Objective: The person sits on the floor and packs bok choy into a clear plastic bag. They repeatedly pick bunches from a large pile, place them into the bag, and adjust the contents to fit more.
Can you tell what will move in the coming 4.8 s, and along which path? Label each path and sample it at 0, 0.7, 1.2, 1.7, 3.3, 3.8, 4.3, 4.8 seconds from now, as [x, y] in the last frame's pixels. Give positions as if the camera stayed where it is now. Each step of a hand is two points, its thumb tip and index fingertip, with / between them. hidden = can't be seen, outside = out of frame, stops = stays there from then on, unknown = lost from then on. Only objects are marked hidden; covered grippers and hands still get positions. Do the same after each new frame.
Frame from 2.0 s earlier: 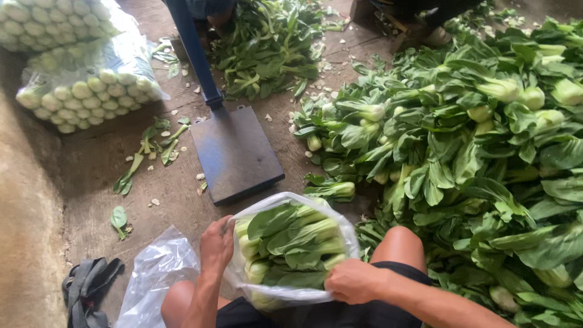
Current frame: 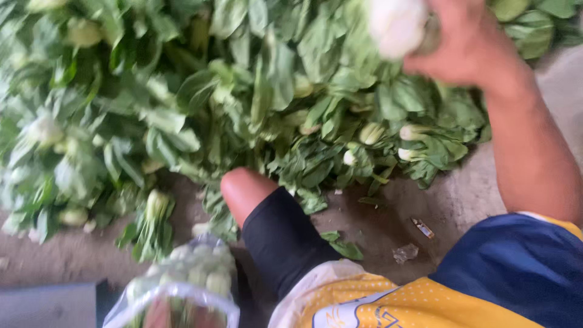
clear plastic bag of bok choy: [178, 296] outside stops
bunch of bok choy: [399, 26] [172, 326] [187, 313] [239, 315] [215, 322] [227, 320] outside outside
left hand: [236, 257]/[183, 250] [188, 325]/[146, 278] [208, 314]/[168, 283] outside/[213, 281] outside/[215, 288] outside/[217, 301] outside/[149, 316] outside
right hand: [395, 85]/[396, 34] [222, 246]/[212, 189] outside/[186, 273] [262, 272]/[256, 262] [230, 316]/[202, 265] [268, 110]/[270, 81] [293, 95]/[294, 60] outside

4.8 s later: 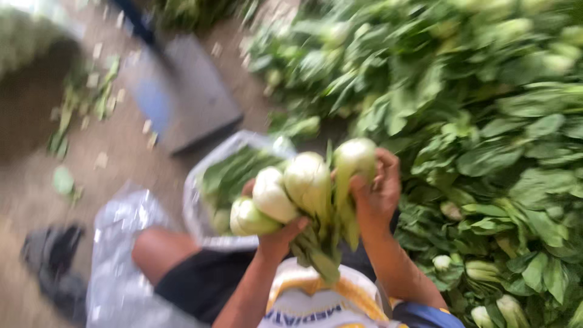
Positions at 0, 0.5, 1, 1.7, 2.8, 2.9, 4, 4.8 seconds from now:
clear plastic bag of bok choy: [228, 182] [228, 182] [228, 182] [233, 177] [198, 184] [199, 186] [209, 184] [222, 189]
bunch of bok choy: [305, 196] [265, 206] [332, 187] [207, 195] [196, 200] [195, 204] [205, 205] [224, 206]
left hand: [308, 214]/[265, 178] [273, 227]/[243, 201] [231, 217]/[199, 198] [178, 188]/[173, 188] [163, 167]/[156, 159] [168, 183]/[151, 174] [181, 229]/[163, 220] [211, 223]/[188, 184]
right hand: [352, 185]/[361, 161] [285, 230]/[303, 169] [308, 209]/[329, 157] [217, 204]/[184, 163] [193, 204]/[167, 193] [193, 207]/[174, 201] [197, 218]/[183, 209] [273, 151]/[277, 135]

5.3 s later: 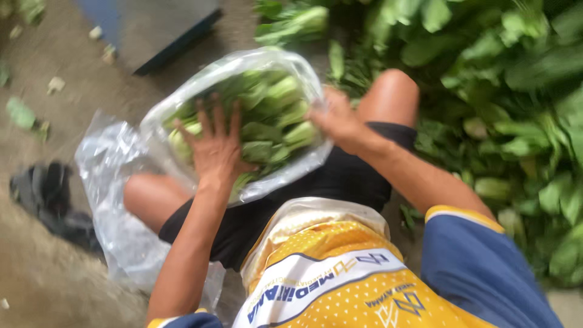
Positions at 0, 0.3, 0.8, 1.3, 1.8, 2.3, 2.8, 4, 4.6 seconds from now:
bunch of bok choy: hidden hidden hidden [468, 77] [374, 131] [352, 129] [351, 126] [342, 143] [430, 147]
small bok choy: hidden hidden hidden hidden hidden outside [273, 25] stops
left hand: [253, 171]/[234, 100] [253, 182]/[229, 112] [349, 157]/[354, 124] [428, 118]/[412, 77] [399, 148]/[379, 108] [373, 145]/[361, 116] [383, 151]/[353, 92] [344, 149]/[347, 125] [419, 172]/[402, 129]
right hand: [308, 104]/[305, 89] [352, 102]/[353, 84] [548, 10]/[546, 15] [447, 117]/[482, 100] [471, 23]/outside [479, 47]/[485, 28] [468, 64]/[512, 28] outside [463, 172]/[471, 150]

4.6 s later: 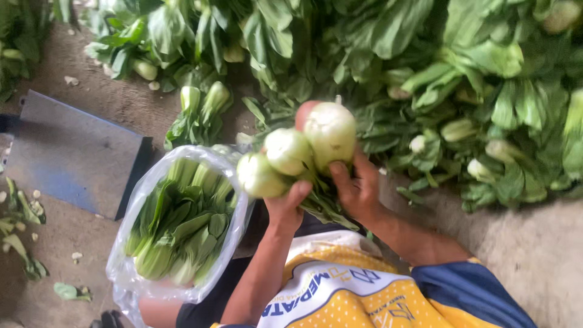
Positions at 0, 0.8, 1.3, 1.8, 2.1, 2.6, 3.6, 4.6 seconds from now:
clear plastic bag of bok choy: [180, 223] [180, 223] [180, 223] [180, 223] [180, 223] [180, 223] [177, 214] [185, 207]
bunch of bok choy: [301, 157] [282, 171] [283, 186] [290, 201] [270, 204] [235, 195] [171, 185] [199, 182]
left hand: [303, 184]/[282, 151] [290, 182]/[267, 156] [302, 212]/[283, 180] [290, 213]/[287, 184] [279, 217]/[271, 186] [245, 217]/[229, 197] [196, 211]/[159, 198] [182, 165]/[176, 164]
right hand: [333, 164]/[334, 139] [369, 176]/[368, 126] [321, 179]/[301, 162] [469, 122]/[472, 114] [427, 118]/[457, 89] [268, 185]/[265, 152] [183, 145]/[191, 148] [161, 152]/[169, 150]

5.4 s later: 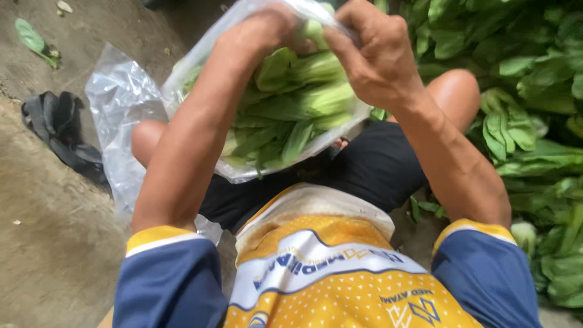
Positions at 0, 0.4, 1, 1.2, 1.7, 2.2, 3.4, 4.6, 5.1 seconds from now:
clear plastic bag of bok choy: [271, 91] [268, 89] [269, 94] [259, 90] [272, 89] [271, 82] [267, 83] [244, 96] [244, 96]
bunch of bok choy: [305, 82] [320, 90] [307, 88] [298, 84] [303, 80] [302, 92] stops
bunch of bok choy: hidden hidden hidden hidden hidden hidden hidden [362, 158] [429, 170]
left hand: [315, 55]/[309, 31] [342, 63]/[324, 25] [337, 122]/[340, 96] [326, 133]/[330, 120] [327, 116]/[336, 91] [304, 57]/[305, 28] [156, 95]/[107, 65] [392, 166]/[384, 147] [424, 185]/[427, 147]
right hand: [332, 30]/[338, 35] [345, 28]/[347, 32] [363, 110]/[364, 102] [353, 129]/[357, 112] [359, 134]/[363, 120] [360, 76]/[376, 57] [362, 58]/[406, 3] [548, 181]/[559, 187] [421, 203]/[464, 191]

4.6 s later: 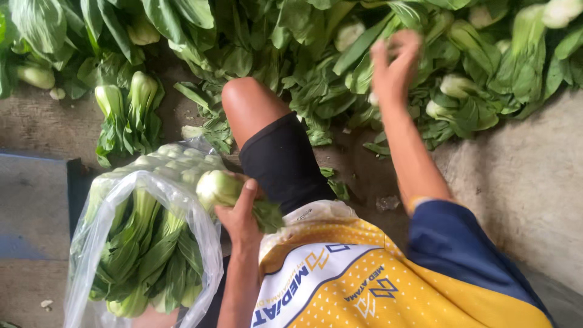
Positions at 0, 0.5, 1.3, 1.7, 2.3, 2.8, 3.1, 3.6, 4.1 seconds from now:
bunch of bok choy: [232, 196] [286, 145] [251, 185] [248, 184] [258, 182] [230, 252] [229, 244] [182, 222] [116, 248]
left hand: [255, 177]/[241, 169] [284, 164]/[263, 136] [257, 197]/[237, 165] [259, 198]/[235, 168] [266, 210]/[244, 164] [235, 272]/[209, 227] [226, 263]/[200, 222] [206, 241]/[175, 198] [165, 287]/[86, 268]
right hand: [376, 42]/[388, 35] [317, 162]/[328, 122] outside [336, 2]/outside [277, 180]/[262, 117] [305, 144]/[296, 134] [301, 112]/[296, 97] [184, 219]/[165, 153] [189, 260]/[110, 190]

